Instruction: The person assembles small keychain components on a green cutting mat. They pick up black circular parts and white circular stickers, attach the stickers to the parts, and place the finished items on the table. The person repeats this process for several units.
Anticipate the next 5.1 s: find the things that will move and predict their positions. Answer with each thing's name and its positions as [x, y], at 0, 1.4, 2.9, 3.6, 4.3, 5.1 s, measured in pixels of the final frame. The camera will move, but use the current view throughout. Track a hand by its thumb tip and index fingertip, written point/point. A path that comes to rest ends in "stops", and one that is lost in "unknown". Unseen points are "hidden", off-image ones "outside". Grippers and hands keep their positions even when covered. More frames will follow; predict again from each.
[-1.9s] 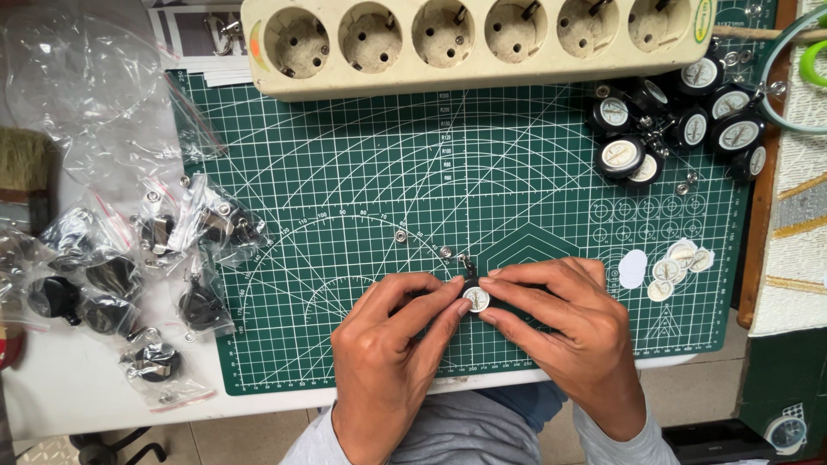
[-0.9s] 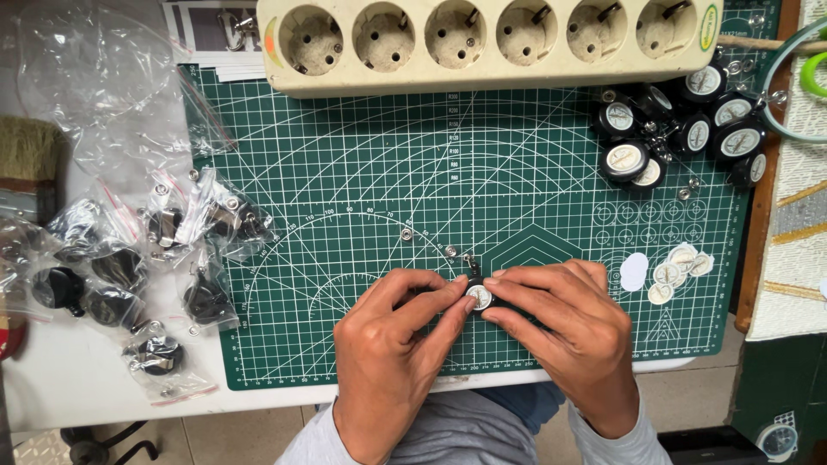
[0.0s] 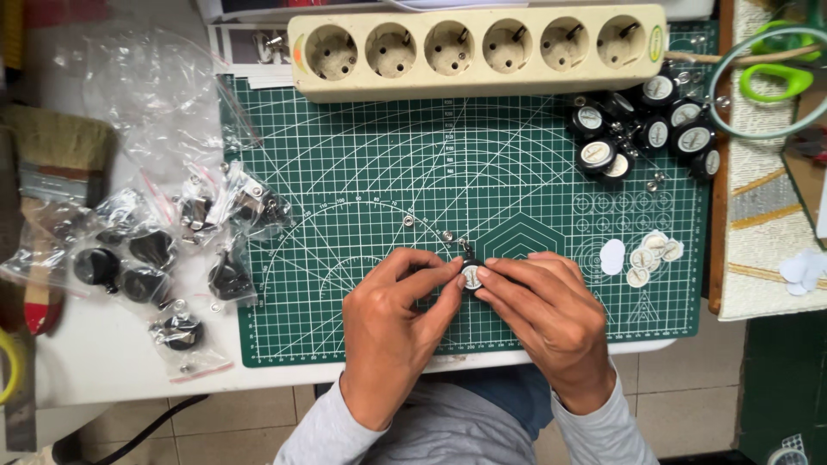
black round badge reel with white sticker: [472, 275] [491, 329] [499, 301] [495, 304] [500, 296] [494, 303]
left hand: [459, 278]/[460, 263] [487, 349]/[483, 314] [486, 320]/[491, 285] [490, 305]/[488, 291] [498, 314]/[487, 277] [482, 317]/[489, 279]
right hand: [481, 291]/[484, 270] [497, 342]/[504, 304] [525, 303]/[509, 275] [515, 309]/[503, 282] stops

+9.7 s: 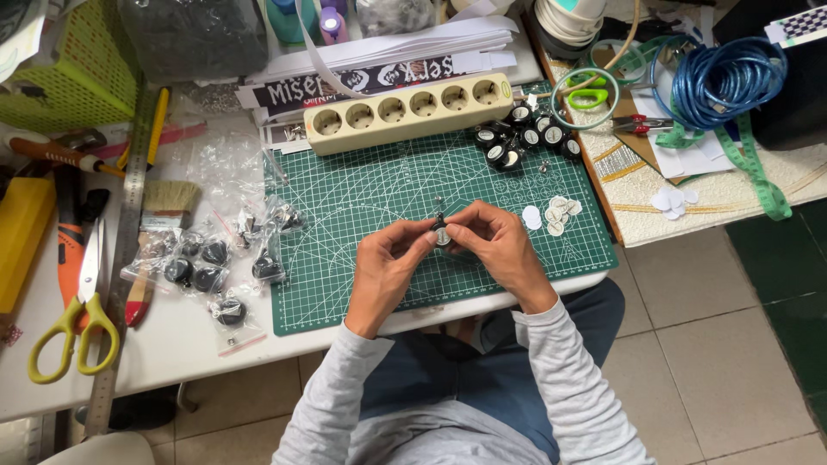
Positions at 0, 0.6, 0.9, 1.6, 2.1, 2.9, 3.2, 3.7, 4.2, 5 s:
black round badge reel with white sticker: [441, 235] [438, 240] [435, 240] [438, 234] [438, 232] [441, 236] [439, 232] [439, 239] [441, 223] outside
left hand: [433, 239]/[435, 224] [430, 236]/[432, 227] [430, 236]/[430, 230] [430, 241]/[430, 218] [432, 244]/[429, 218] [430, 238]/[432, 222] [429, 237]/[429, 220] [434, 239]/[434, 224] [426, 224]/[433, 209] [721, 22]/outside
right hand: [450, 230]/[447, 226] [446, 234]/[443, 231] [444, 236]/[440, 233] [450, 236]/[442, 221] [447, 241]/[443, 225] [442, 247]/[442, 228] [445, 243]/[442, 227] [446, 234]/[445, 228] [450, 240]/[444, 213] [774, 22]/outside

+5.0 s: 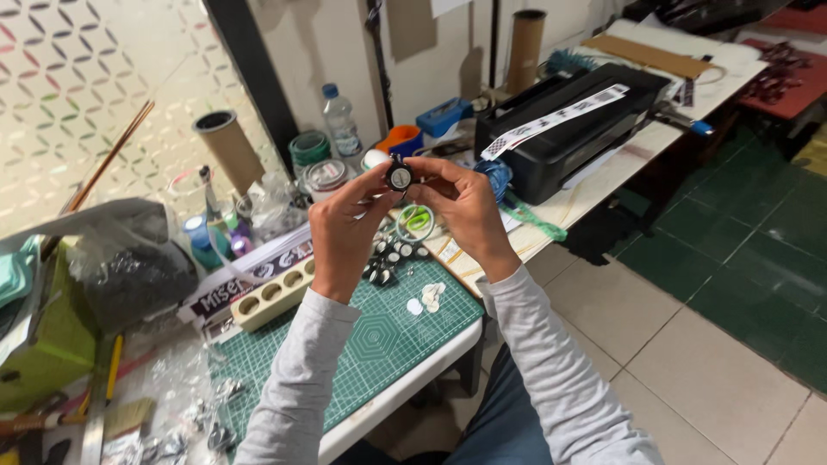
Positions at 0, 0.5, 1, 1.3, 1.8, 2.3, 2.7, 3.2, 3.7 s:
black round badge reel with white sticker: [399, 177] [406, 160] [410, 158] [406, 153] [413, 152] [417, 154] [408, 151] stops
left hand: [393, 196]/[386, 160] [407, 178]/[395, 142] [403, 178]/[394, 141] [403, 176]/[391, 137] [414, 173]/[399, 138] [414, 174]/[406, 136] [406, 174]/[392, 134] [406, 172]/[395, 132] [406, 179]/[394, 138]
right hand: [412, 189]/[406, 160] [420, 175]/[410, 147] [421, 169]/[412, 143] [420, 167]/[413, 139] [428, 167]/[417, 140] [428, 168]/[422, 139] [421, 164]/[417, 137] [421, 166]/[419, 137] [423, 169]/[413, 143]

